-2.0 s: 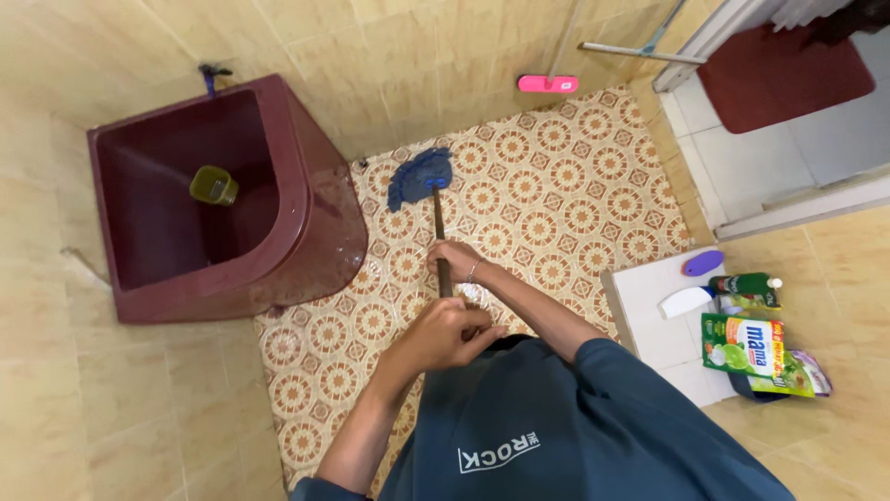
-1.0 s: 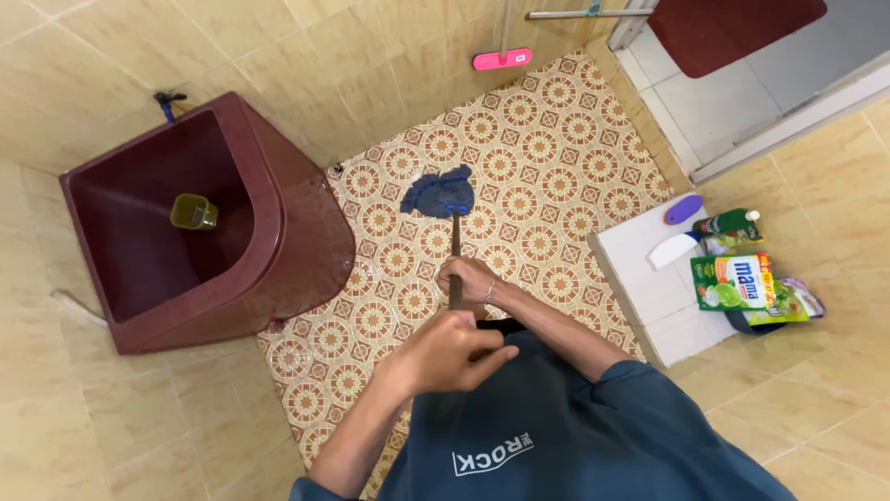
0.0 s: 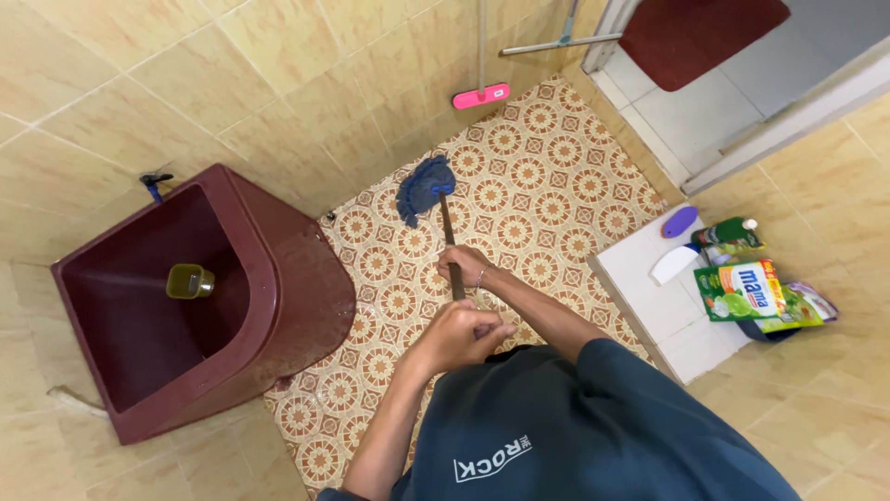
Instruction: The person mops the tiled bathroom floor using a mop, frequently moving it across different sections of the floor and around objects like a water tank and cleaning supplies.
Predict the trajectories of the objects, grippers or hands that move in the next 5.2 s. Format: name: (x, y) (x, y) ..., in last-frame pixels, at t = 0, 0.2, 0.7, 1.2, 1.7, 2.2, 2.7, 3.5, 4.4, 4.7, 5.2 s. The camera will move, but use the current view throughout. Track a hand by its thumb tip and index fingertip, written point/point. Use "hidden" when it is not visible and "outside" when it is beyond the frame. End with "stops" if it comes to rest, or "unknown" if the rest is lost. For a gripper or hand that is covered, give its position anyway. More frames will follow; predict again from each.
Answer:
blue mop with brown handle: (448, 227) (451, 229) (467, 297) (451, 318) (451, 207) (478, 107) (459, 121) (445, 120) (547, 36) (538, 49) (487, 64)
left hand: (511, 329)/(498, 341) (520, 345)/(503, 352) (501, 454)/(477, 460) (435, 493)/(431, 488) (415, 284)/(410, 310) (425, 162)/(415, 184) (399, 188)/(378, 209) (353, 174)/(343, 195) (473, 74)/(464, 101) (454, 106)/(445, 132) (345, 71)/(354, 100)
right hand: (446, 273)/(456, 276) (452, 281)/(461, 282) (451, 335)/(460, 343) (431, 357)/(441, 358) (428, 252)/(432, 254) (447, 159)/(449, 158) (422, 170)/(427, 174) (403, 174)/(407, 172) (496, 94)/(501, 95) (480, 115)/(482, 115) (426, 111)/(432, 112)

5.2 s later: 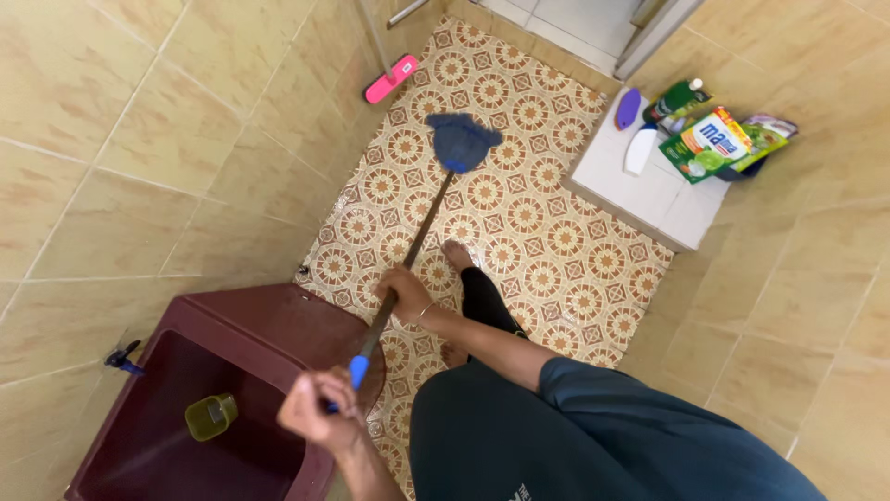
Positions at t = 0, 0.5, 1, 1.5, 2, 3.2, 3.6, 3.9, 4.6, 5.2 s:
blue mop with brown handle: (419, 239) (419, 256) (463, 230) (534, 225) (548, 237) (559, 228) (552, 236) (553, 254) (550, 304) (561, 276)
left hand: (310, 370)/(338, 389) (248, 398)/(268, 428) (339, 298)/(345, 333) (563, 347)/(527, 350) (584, 422)/(548, 409) (572, 380)/(539, 373) (572, 362)/(548, 375) (580, 408)/(545, 406) (590, 478)/(565, 478) (614, 425)/(590, 426)
right hand: (383, 303)/(390, 302) (378, 334)/(369, 326) (419, 278)/(416, 277) (489, 264)/(503, 263) (496, 278)/(517, 286) (504, 249)/(513, 264) (498, 262)/(505, 272) (490, 278)/(498, 286) (512, 347)/(504, 331) (528, 315)/(518, 297)

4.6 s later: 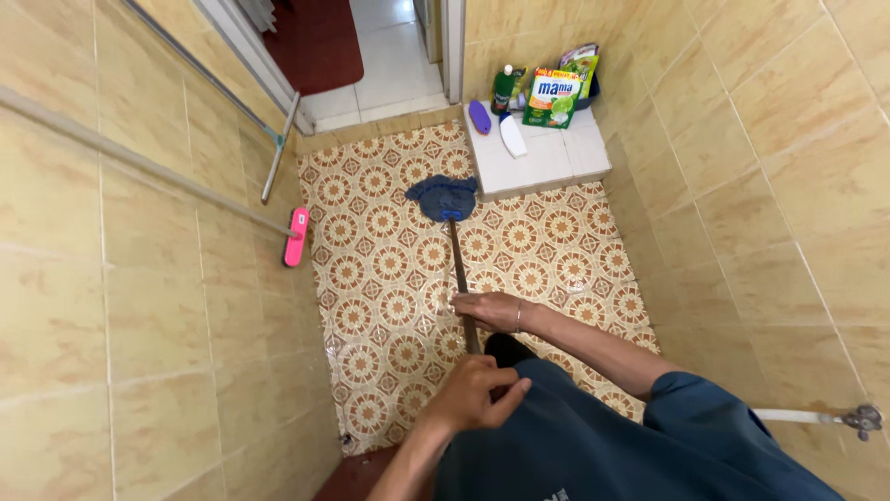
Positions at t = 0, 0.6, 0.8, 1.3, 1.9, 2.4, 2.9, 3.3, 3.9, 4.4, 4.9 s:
blue mop with brown handle: (459, 264) (463, 239) (471, 249) (478, 250) (460, 261) (442, 252) (438, 144) (434, 95) (426, 143) (407, 209) (409, 181)
left hand: (529, 385)/(512, 396) (536, 331)/(522, 343) (552, 332)/(540, 345) (528, 335)/(519, 359) (536, 374)/(522, 386) (548, 333)/(538, 356) (513, 169)/(509, 196) (494, 94)/(500, 119) (495, 152)/(496, 187) (475, 240)/(485, 276) (458, 223)/(464, 253)
right hand: (472, 323)/(457, 312) (479, 290)/(461, 280) (488, 300)/(476, 295) (472, 305)/(487, 298) (460, 330)/(477, 325) (462, 313)/(464, 309) (454, 209)/(459, 209) (449, 155)/(452, 156) (442, 209)/(452, 204) (431, 279)/(450, 267) (446, 246)/(440, 240)

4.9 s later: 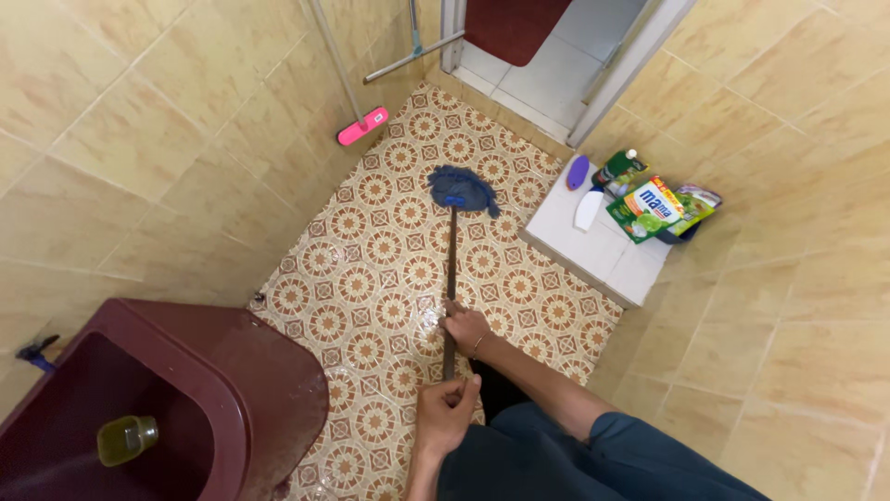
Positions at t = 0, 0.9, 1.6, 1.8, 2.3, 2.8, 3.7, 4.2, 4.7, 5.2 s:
blue mop with brown handle: (452, 273) (466, 158) (455, 236) (442, 281) (445, 242) (448, 122) (454, 178) (449, 298) (422, 281) (383, 199)
left hand: (476, 376)/(465, 408) (497, 214)/(495, 240) (476, 308)/(475, 338) (473, 369)/(470, 403) (507, 339)/(486, 364) (494, 179)/(480, 206) (493, 227)/(499, 256) (519, 390)/(512, 422) (434, 397)/(440, 430) (375, 271)/(374, 302)
right hand: (448, 336)/(445, 325) (461, 219)/(466, 218) (430, 294)/(444, 294) (413, 338)/(429, 328) (439, 298)/(443, 296) (443, 182)/(444, 178) (439, 240)/(449, 239) (433, 359)/(449, 354) (405, 356)/(423, 350) (367, 263)/(378, 262)

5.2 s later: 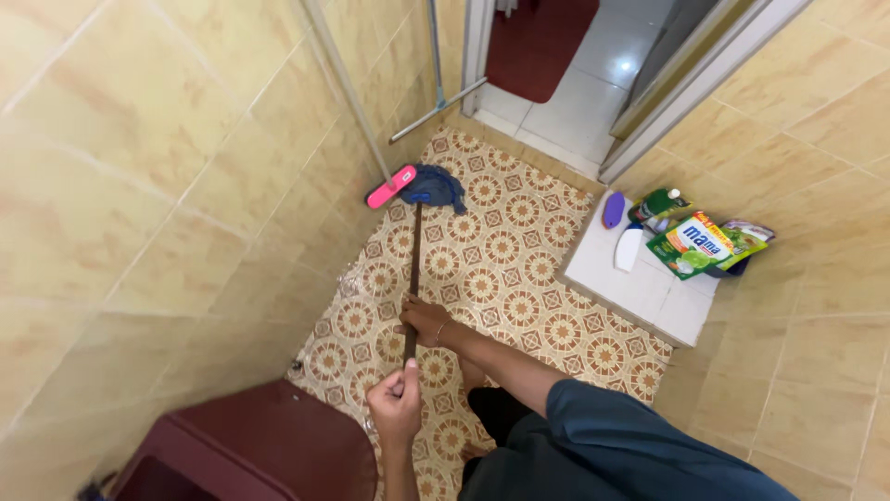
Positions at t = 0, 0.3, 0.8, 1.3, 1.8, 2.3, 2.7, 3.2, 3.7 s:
blue mop with brown handle: (414, 270) (416, 254) (411, 320) (385, 421) (418, 363) (456, 296) (473, 283) (463, 380) outside
left hand: (410, 362)/(409, 397) (408, 340)/(407, 373) (388, 427)/(393, 457) outside (398, 490)/outside (462, 390)/(457, 414) (497, 372)/(493, 396) (451, 493)/outside outside
right hand: (396, 329)/(408, 326) (396, 314)/(407, 311) (380, 379)/(397, 378) (346, 487)/(373, 481) (389, 419)/(398, 423) (430, 340)/(435, 339) (450, 331)/(460, 331) (428, 424)/(441, 424) outside

